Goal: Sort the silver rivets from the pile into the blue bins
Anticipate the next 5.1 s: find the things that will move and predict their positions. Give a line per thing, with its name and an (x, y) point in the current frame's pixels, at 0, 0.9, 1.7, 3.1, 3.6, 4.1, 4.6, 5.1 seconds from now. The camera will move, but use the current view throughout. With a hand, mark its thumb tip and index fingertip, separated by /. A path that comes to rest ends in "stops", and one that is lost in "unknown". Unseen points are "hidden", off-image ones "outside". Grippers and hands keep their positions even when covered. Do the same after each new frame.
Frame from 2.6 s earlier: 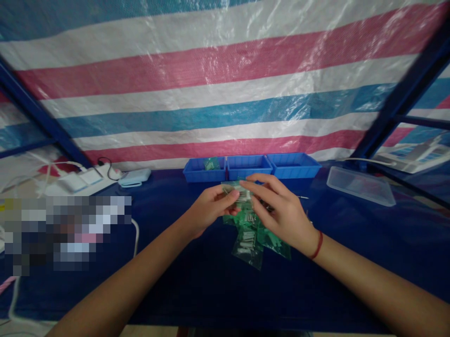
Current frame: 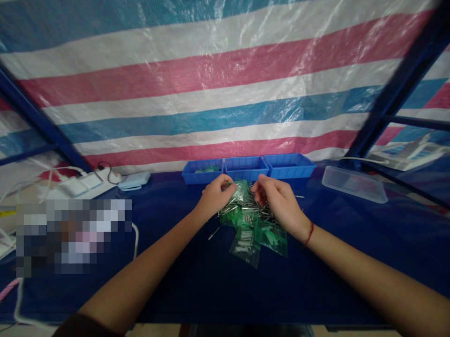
small green bag of parts: (239, 194) (234, 185) (210, 166) hidden hidden hidden hidden hidden
small green bag of white parts: (245, 245) (245, 245) (245, 245) (243, 204) (243, 198) (243, 187) (197, 163) hidden
left hand: (236, 186)/(233, 186) (239, 189)/(240, 186) (217, 168)/(214, 172) (243, 214)/(241, 213) (232, 195)/(245, 196) (224, 174)/(236, 197) (199, 165)/(200, 167) (240, 201)/(242, 200)
right hand: (259, 176)/(253, 194) (251, 180)/(244, 204) (249, 181)/(248, 196) (250, 185)/(252, 198) (247, 184)/(240, 190) (248, 191)/(249, 188) (249, 189)/(247, 181) (255, 184)/(253, 185)

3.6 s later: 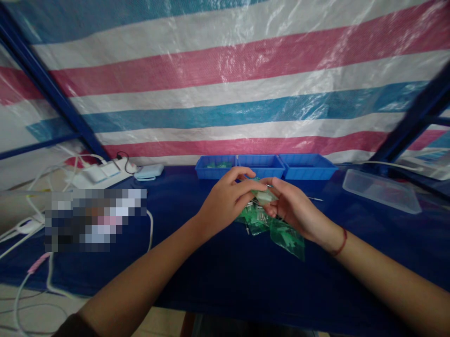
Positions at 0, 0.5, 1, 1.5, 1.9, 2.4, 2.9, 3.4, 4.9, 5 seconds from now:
small green bag of white parts: (263, 195) (263, 184) (213, 157) hidden hidden hidden hidden hidden hidden hidden
small bag of green parts: (288, 239) (288, 239) (288, 239) (288, 239) (296, 237) (262, 188) (253, 182) (262, 189) (216, 165) (216, 165)
left hand: (251, 191)/(265, 193) (242, 169)/(253, 193) (215, 159)/(215, 162) (257, 198)/(259, 197) (289, 241)/(294, 241) (250, 184)/(255, 184) (251, 181)/(251, 182) (252, 185)/(258, 179) (247, 199)/(247, 201) (246, 190)/(247, 193)
right hand: (268, 181)/(258, 187) (268, 188)/(269, 185) (269, 186)/(267, 177) (274, 182)/(272, 183) (277, 182)/(274, 181) (263, 189)/(260, 188) (271, 177)/(263, 187) (268, 184)/(272, 176) (261, 188)/(259, 188) (257, 193)/(255, 191)

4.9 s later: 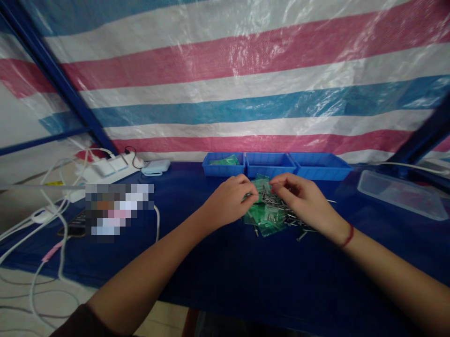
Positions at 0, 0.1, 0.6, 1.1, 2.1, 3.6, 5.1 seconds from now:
small bag of green parts: (252, 198) (253, 192) (263, 184) (267, 188) (225, 160) hidden hidden
small green bag of parts: hidden hidden hidden hidden (271, 219) (264, 192) (271, 181)
left hand: (258, 197)/(257, 199) (257, 188)/(257, 191) (265, 189)/(265, 186) (255, 187)/(270, 186) (221, 159)/(224, 159) (273, 198)/(271, 188) (267, 183)/(266, 189)
right hand: (272, 187)/(270, 187) (269, 192)/(266, 190) (265, 196)/(265, 196) (278, 175)/(271, 186) (268, 192)/(268, 182) (275, 188)/(269, 189) (271, 185)/(276, 194)

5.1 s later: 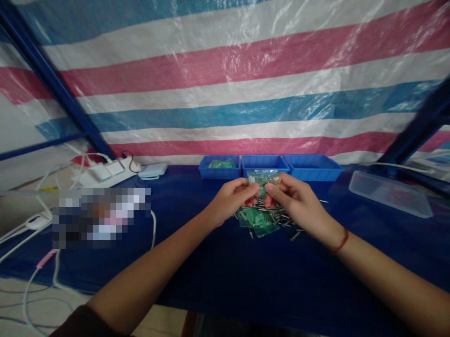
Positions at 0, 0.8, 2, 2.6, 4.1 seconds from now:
small green bag of parts: (264, 183) (219, 164) hidden hidden hidden
small green bag of parts: (264, 225) (264, 225) (263, 225) (265, 218) (255, 190)
left hand: (259, 185)/(259, 191) (221, 169)/(216, 164) (251, 182)/(256, 183) (248, 175)/(256, 183) (264, 189)/(264, 189)
right hand: (263, 187)/(268, 196) (272, 201)/(267, 201) (263, 227)/(262, 226) (259, 214)/(258, 219) (274, 187)/(259, 183)

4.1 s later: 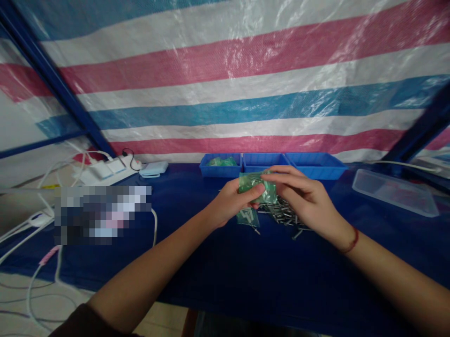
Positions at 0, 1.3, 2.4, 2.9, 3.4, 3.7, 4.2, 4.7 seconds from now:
small green bag of parts: (257, 188) (220, 164) hidden hidden hidden hidden hidden hidden
small green bag of white parts: (247, 217) (246, 217) (266, 182) (264, 187) (265, 171) (234, 146) (229, 161) (229, 161)
left hand: (266, 187)/(266, 187) (229, 170)/(229, 163) (258, 181)/(259, 184) (261, 183)/(258, 191) (265, 197)/(263, 183) (259, 200)/(256, 199) (246, 195)/(245, 199) (250, 190)/(244, 170)
right hand: (277, 185)/(262, 181) (245, 230)/(241, 214) (262, 190)/(262, 188) (275, 185)/(269, 175) (270, 171)/(283, 159) (239, 143)/(242, 142) (258, 177)/(256, 179) (258, 180)/(265, 179)

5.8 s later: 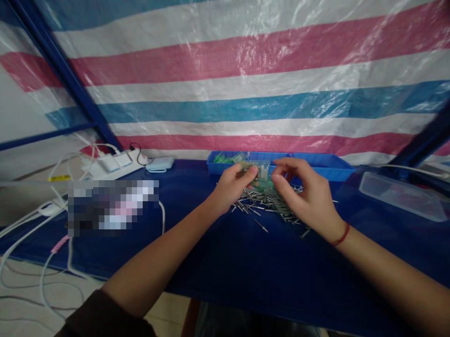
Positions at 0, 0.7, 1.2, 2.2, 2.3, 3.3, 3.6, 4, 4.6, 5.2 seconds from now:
small green bag of white parts: (259, 172) (242, 146) (231, 160) hidden hidden hidden hidden hidden hidden hidden
small bag of green parts: (264, 188) (264, 188) (261, 185) (261, 173) (262, 173) (261, 168) (250, 146) (234, 158) stops
left hand: (259, 167)/(260, 171) (259, 187)/(252, 196) (256, 192)/(250, 200) (263, 178)/(264, 182) (264, 175)/(266, 181) (262, 182)/(256, 182) (261, 195)/(257, 188) (252, 192)/(253, 192) (262, 194)/(257, 179) (257, 182)/(261, 180)
right hand: (273, 179)/(271, 164) (252, 147)/(249, 145) (273, 166)/(272, 172) (265, 181)/(266, 176) (264, 182)/(269, 185) (267, 172)/(266, 168) (254, 148)/(253, 144) (264, 167)/(260, 168) (275, 175)/(272, 177) (273, 170)/(271, 187)

